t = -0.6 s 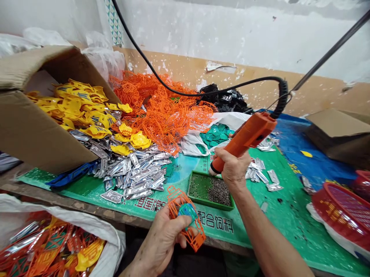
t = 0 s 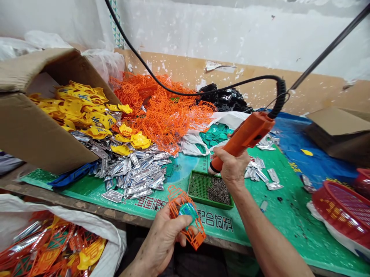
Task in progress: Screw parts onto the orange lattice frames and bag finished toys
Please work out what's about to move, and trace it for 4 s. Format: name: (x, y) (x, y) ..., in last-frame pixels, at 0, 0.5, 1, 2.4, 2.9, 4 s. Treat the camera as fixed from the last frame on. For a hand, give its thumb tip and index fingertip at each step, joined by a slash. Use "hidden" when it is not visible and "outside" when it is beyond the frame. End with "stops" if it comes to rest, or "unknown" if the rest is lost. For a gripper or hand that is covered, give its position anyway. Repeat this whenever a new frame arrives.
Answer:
orange electric screwdriver: (242, 139) (241, 140) (266, 136) (288, 189) (303, 155) (249, 144)
left hand: (194, 216)/(190, 203) (193, 213)/(190, 202) (195, 213)/(191, 202) (198, 216)/(195, 207) (198, 218)/(194, 213) (197, 214)/(192, 205)
right hand: (215, 146)/(226, 137) (214, 147)/(225, 137) (226, 147)/(238, 133) (210, 198)/(228, 163) (238, 166)/(250, 146) (218, 151)/(223, 151)

